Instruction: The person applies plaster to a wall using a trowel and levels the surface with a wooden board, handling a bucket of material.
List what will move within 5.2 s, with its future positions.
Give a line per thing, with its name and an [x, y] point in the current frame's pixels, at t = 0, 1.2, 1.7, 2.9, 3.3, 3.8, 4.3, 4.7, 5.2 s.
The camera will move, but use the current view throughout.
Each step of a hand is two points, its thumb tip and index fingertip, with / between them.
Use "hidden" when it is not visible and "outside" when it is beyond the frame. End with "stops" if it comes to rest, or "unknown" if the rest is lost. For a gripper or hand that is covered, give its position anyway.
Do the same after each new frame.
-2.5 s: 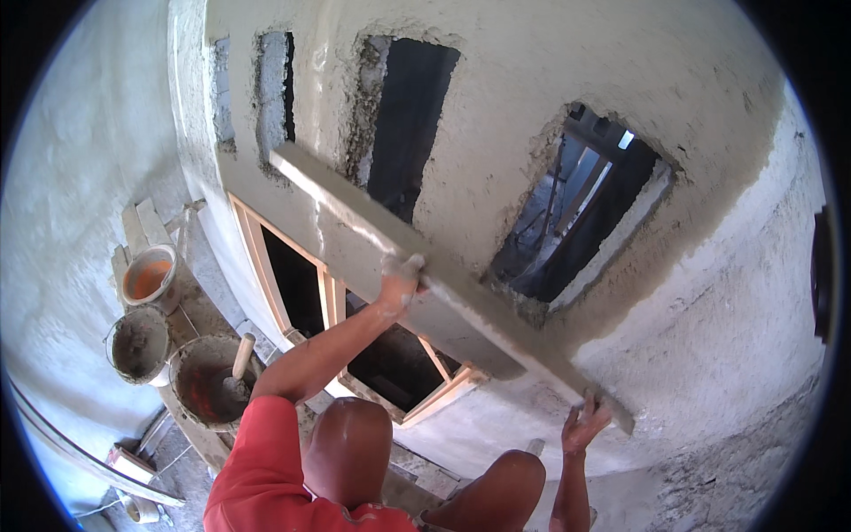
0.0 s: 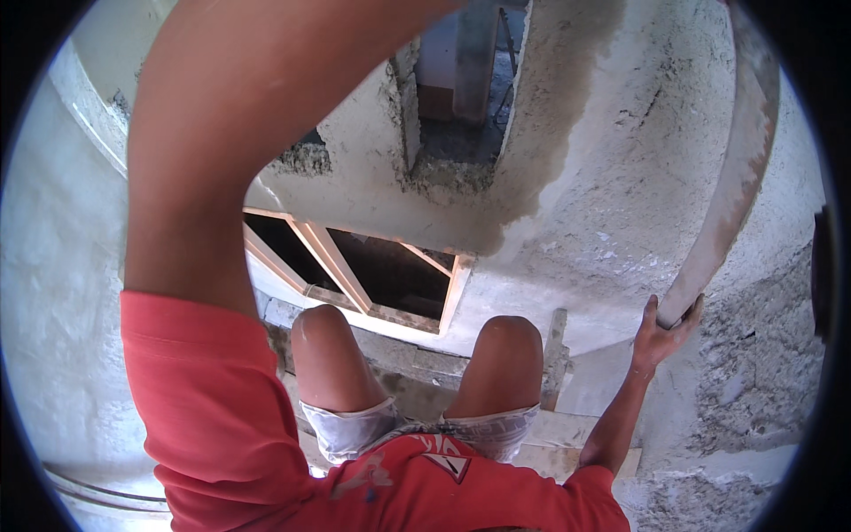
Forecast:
long wooden screed board: [750, 113] [733, 413] [764, 329] hidden hidden hidden hidden [704, 361] [704, 361]
large mortar-coated bucket: [238, 362] [238, 362] [238, 362] [238, 362] [239, 365] [239, 360] [261, 339] [309, 311] [365, 299]
wooden-handled trowel: [254, 346] [254, 346] [254, 346] [254, 346] [258, 349] [265, 342] [307, 331] [345, 300] [409, 309]
right hand: [657, 296]/[700, 296] [670, 408]/[707, 425] [650, 397]/[683, 409] [361, 285]/[346, 278] [254, 338]/[249, 334] [270, 330]/[264, 328] [316, 333]/[310, 327] [358, 306]/[360, 299] [420, 313]/[418, 310]

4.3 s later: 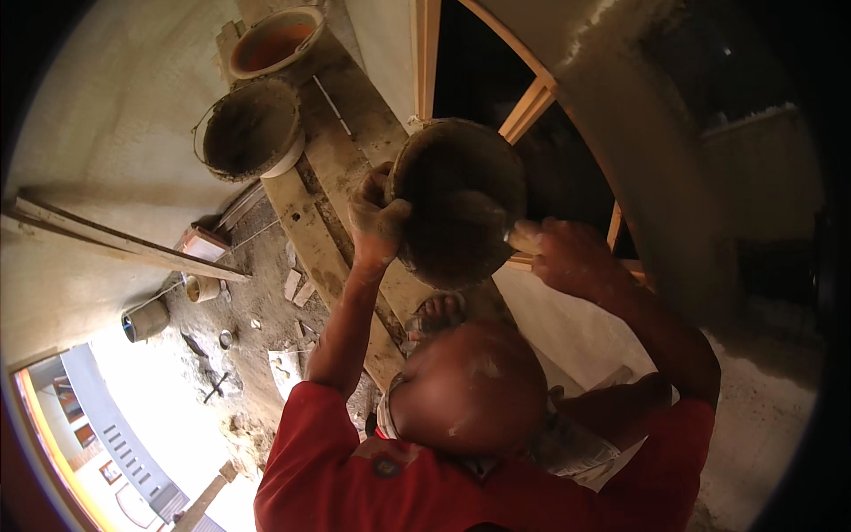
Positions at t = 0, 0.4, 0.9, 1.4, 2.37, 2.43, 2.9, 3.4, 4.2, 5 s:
large mortar-coated bucket: [456, 203] [559, 238] [609, 281] [623, 298] [633, 308] [634, 309] [620, 288] [590, 276] [630, 307] [627, 301]
wooden-handled trowel: [503, 229] [545, 228] [582, 291] [574, 304] [569, 314] [569, 312] [617, 320] [679, 349] [608, 322] [587, 311]
left hand: [407, 203]/[403, 184] [503, 222]/[507, 194] [580, 253]/[584, 239] [601, 270]/[604, 263] [613, 283]/[617, 273] [615, 282]/[619, 274] [590, 257]/[596, 244] [545, 243]/[548, 230] [615, 282]/[620, 270] [602, 269]/[609, 258]
right hand: [531, 257]/[522, 238] [585, 268]/[586, 258] [614, 323]/[610, 314] [610, 344]/[612, 338] [602, 354]/[604, 347] [602, 352]/[605, 345] [642, 381]/[655, 364] [701, 396]/[697, 378] [642, 370]/[641, 359] [616, 364]/[631, 344]

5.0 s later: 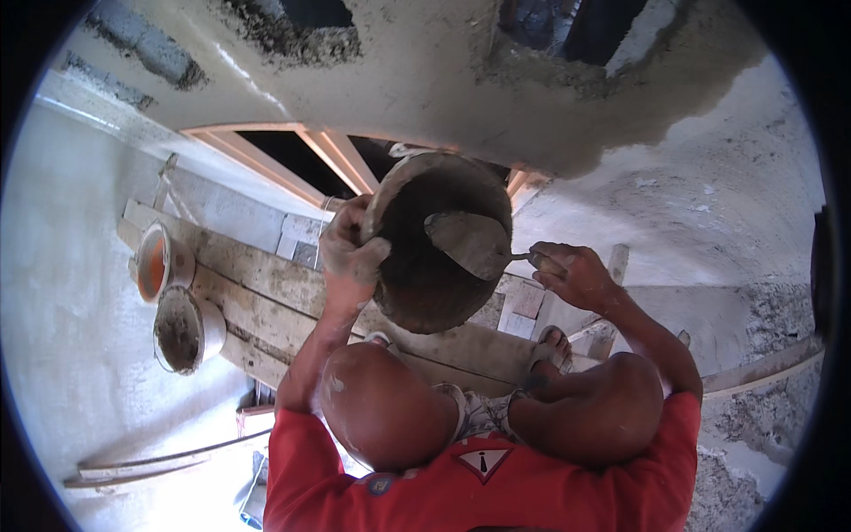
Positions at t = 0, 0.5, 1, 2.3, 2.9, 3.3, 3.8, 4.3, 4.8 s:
large mortar-coated bucket: [437, 241] [412, 251] [422, 255] [463, 242] [455, 235] [432, 240] [419, 246] [407, 255] [299, 288]
wooden-handled trowel: [497, 251] [587, 313] [573, 242] [516, 268] [482, 268] [532, 239] [705, 208] [453, 273] [293, 269]
left hand: [382, 244]/[377, 230] [361, 257]/[357, 246] [372, 256]/[370, 243] [414, 239]/[408, 225] [398, 237]/[393, 219] [380, 241]/[374, 227] [366, 250]/[360, 236] [343, 272]/[337, 260] [341, 282]/[345, 272]
right hand: [540, 280]/[539, 249] [620, 297]/[604, 236] [612, 270]/[608, 237] [570, 284]/[557, 260] [520, 287]/[515, 258] [579, 274]/[579, 238] [701, 251]/[694, 240] [491, 276]/[471, 268] unknown

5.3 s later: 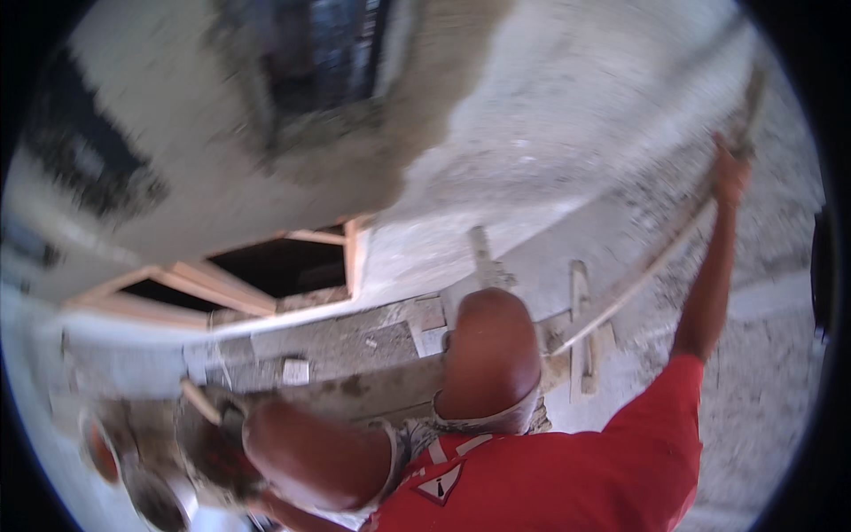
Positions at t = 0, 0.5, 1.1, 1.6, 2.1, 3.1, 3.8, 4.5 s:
long wooden screed board: [685, 223] [615, 223] [491, 229] [392, 235] [343, 223] [363, 183] [351, 239] [327, 222]
left hand: [221, 461]/[219, 454] [201, 530]/[162, 494] [384, 271]/[399, 256] [288, 257]/[298, 247] [235, 241]/[243, 232] [251, 189]/[261, 186] [267, 262]/[271, 246] [230, 238]/[232, 229]

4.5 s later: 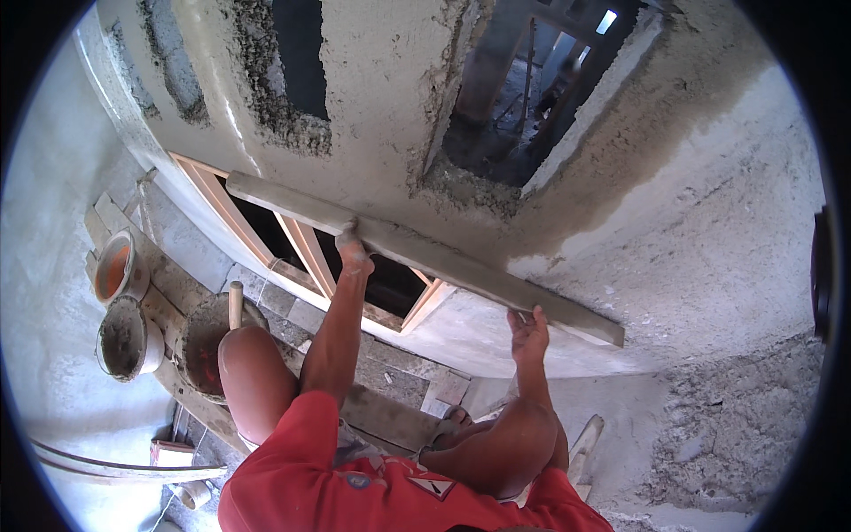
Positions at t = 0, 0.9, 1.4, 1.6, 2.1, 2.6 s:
long wooden screed board: [432, 259] [503, 213] [532, 181] [503, 205] [337, 222] [147, 134]
left hand: [354, 217]/[360, 211] [394, 152]/[402, 147] [420, 119]/[428, 118] [412, 175]/[425, 175] [270, 228]/[325, 191] [149, 311]/[188, 290]
right hand: [540, 308]/[534, 302] [637, 294]/[627, 286] [687, 292]/[676, 278] [710, 319]/[700, 295] unknown

